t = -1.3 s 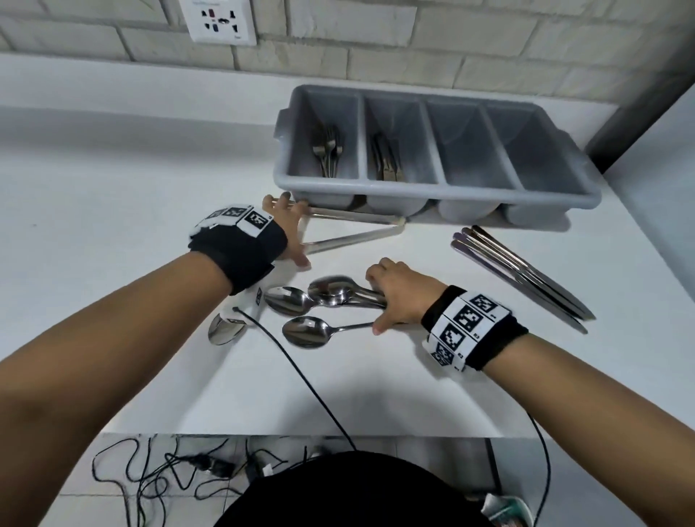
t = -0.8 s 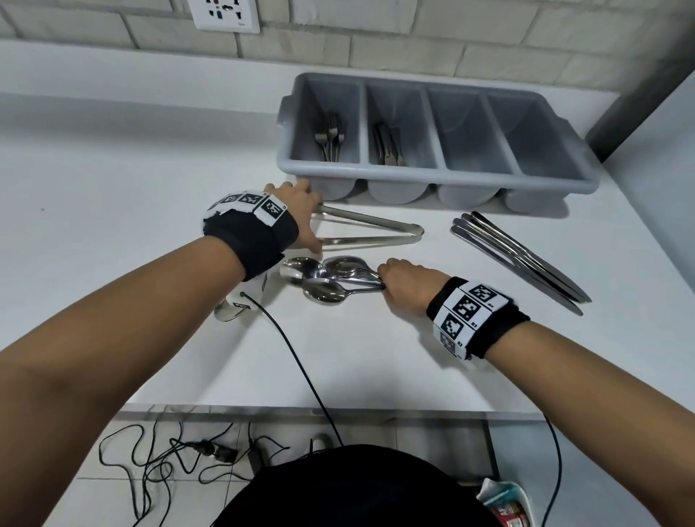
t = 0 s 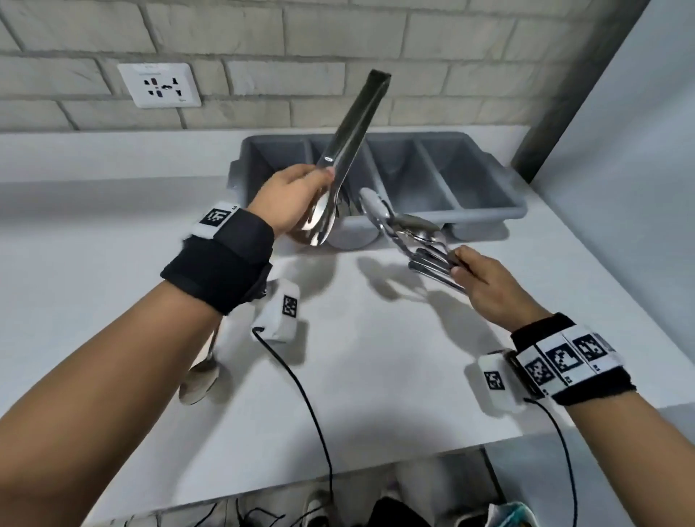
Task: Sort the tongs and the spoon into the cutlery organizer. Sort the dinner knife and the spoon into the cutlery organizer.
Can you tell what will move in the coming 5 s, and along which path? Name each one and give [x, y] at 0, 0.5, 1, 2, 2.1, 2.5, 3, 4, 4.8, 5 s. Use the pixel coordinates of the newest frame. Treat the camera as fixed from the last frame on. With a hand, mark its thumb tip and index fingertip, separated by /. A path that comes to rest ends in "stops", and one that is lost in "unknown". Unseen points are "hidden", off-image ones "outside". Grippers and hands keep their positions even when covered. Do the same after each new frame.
metal tongs: [347, 154] [419, 165] [410, 176] [409, 188] stops
bunch of spoons: [413, 234] [491, 157] [463, 165] [450, 186] stops
bunch of dinner knives: [437, 272] [437, 272] [437, 272] [482, 284] [479, 285] [473, 288] [457, 303] [282, 261] [182, 226] [246, 177]
single large spoon: [208, 356] [208, 356] [208, 356] [208, 356] [208, 356] [208, 356] [208, 356] hidden [254, 306] [318, 244]
left hand: [332, 172]/[336, 184] [431, 162]/[425, 143] [446, 186]/[422, 186] [444, 254]/[452, 250] [444, 273]/[455, 252] [450, 284]/[448, 273] [418, 317]/[407, 320] [271, 306]/[270, 324] [178, 271]/[182, 284] [240, 231]/[244, 235]
right hand: [451, 268]/[450, 275] [502, 195]/[499, 189] [487, 166]/[483, 170] [486, 282]/[491, 275] [484, 302]/[492, 283] [491, 301]/[488, 293] [477, 303]/[468, 298] [355, 270]/[358, 235] [270, 298]/[272, 295] [363, 246]/[348, 245]

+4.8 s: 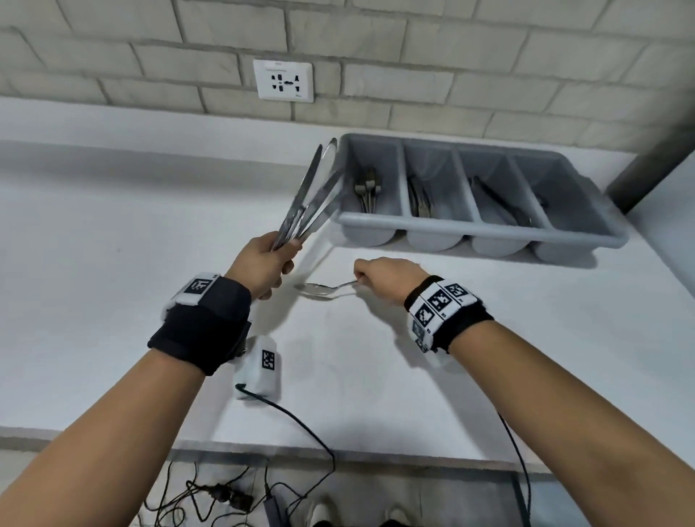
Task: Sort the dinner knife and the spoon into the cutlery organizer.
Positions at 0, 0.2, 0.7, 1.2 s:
bunch of dinner knives: [307, 203] [369, 168] [439, 164] [431, 181]
single large spoon: [339, 287] [408, 241] [600, 175] [550, 198]
left hand: [298, 241]/[301, 253] [354, 215]/[359, 219] [441, 186]/[455, 192] [435, 199]/[422, 204]
right hand: [361, 281]/[361, 280] [460, 248]/[443, 245] [624, 200]/[615, 182] [573, 207]/[565, 202]

